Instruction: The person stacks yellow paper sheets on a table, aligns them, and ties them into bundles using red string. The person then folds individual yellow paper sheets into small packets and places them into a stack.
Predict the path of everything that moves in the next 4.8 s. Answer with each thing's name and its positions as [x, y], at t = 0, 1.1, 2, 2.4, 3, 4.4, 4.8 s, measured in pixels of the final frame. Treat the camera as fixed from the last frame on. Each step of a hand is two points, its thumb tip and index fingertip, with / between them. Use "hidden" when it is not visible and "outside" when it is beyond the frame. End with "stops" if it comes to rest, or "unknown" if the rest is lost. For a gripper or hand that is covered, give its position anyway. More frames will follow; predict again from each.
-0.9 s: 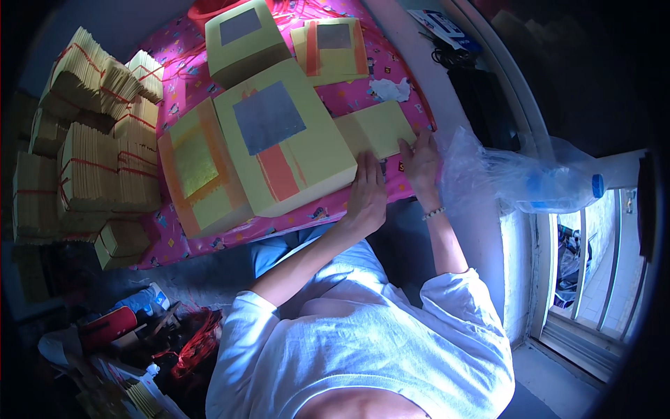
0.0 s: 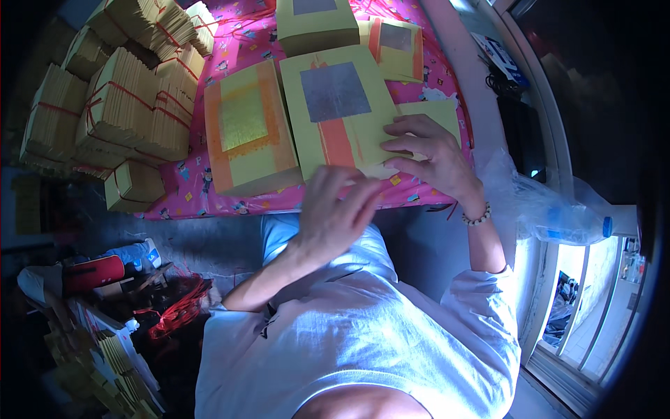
yellow paper sheets with silver foil square: [337, 108] [336, 108] [338, 83] [368, 92] [360, 80] [373, 88] [375, 93]
left hand: [373, 200]/[375, 181] [340, 175]/[335, 155] [329, 125]/[329, 110] [332, 116]/[323, 82] [338, 80]/[336, 60] [355, 91]/[347, 64] [356, 90]/[350, 64]
right hand: [394, 164]/[392, 145] [391, 151]/[390, 147] [392, 118]/[413, 64] [363, 143]/[366, 79] [362, 79]/[364, 59] [378, 97]/[379, 72] [392, 83]/[387, 66]

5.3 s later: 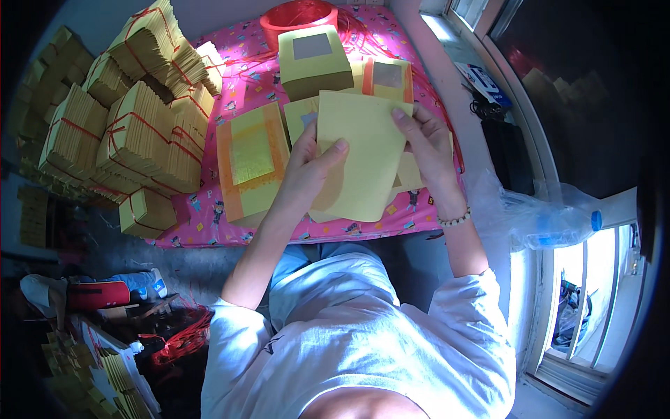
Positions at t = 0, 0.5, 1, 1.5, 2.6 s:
yellow paper sheets with silver foil square: [362, 152] [366, 154] [372, 140] [379, 134] [419, 156]
left hand: [348, 142]/[345, 116] [357, 139]/[355, 116] [364, 124]/[367, 117] [376, 121]/[372, 104] [405, 153]/[404, 132]
right hand: [396, 110]/[388, 116] [388, 150]/[379, 150] [388, 160]/[384, 168] [399, 184]/[392, 185] [434, 169]/[437, 164]

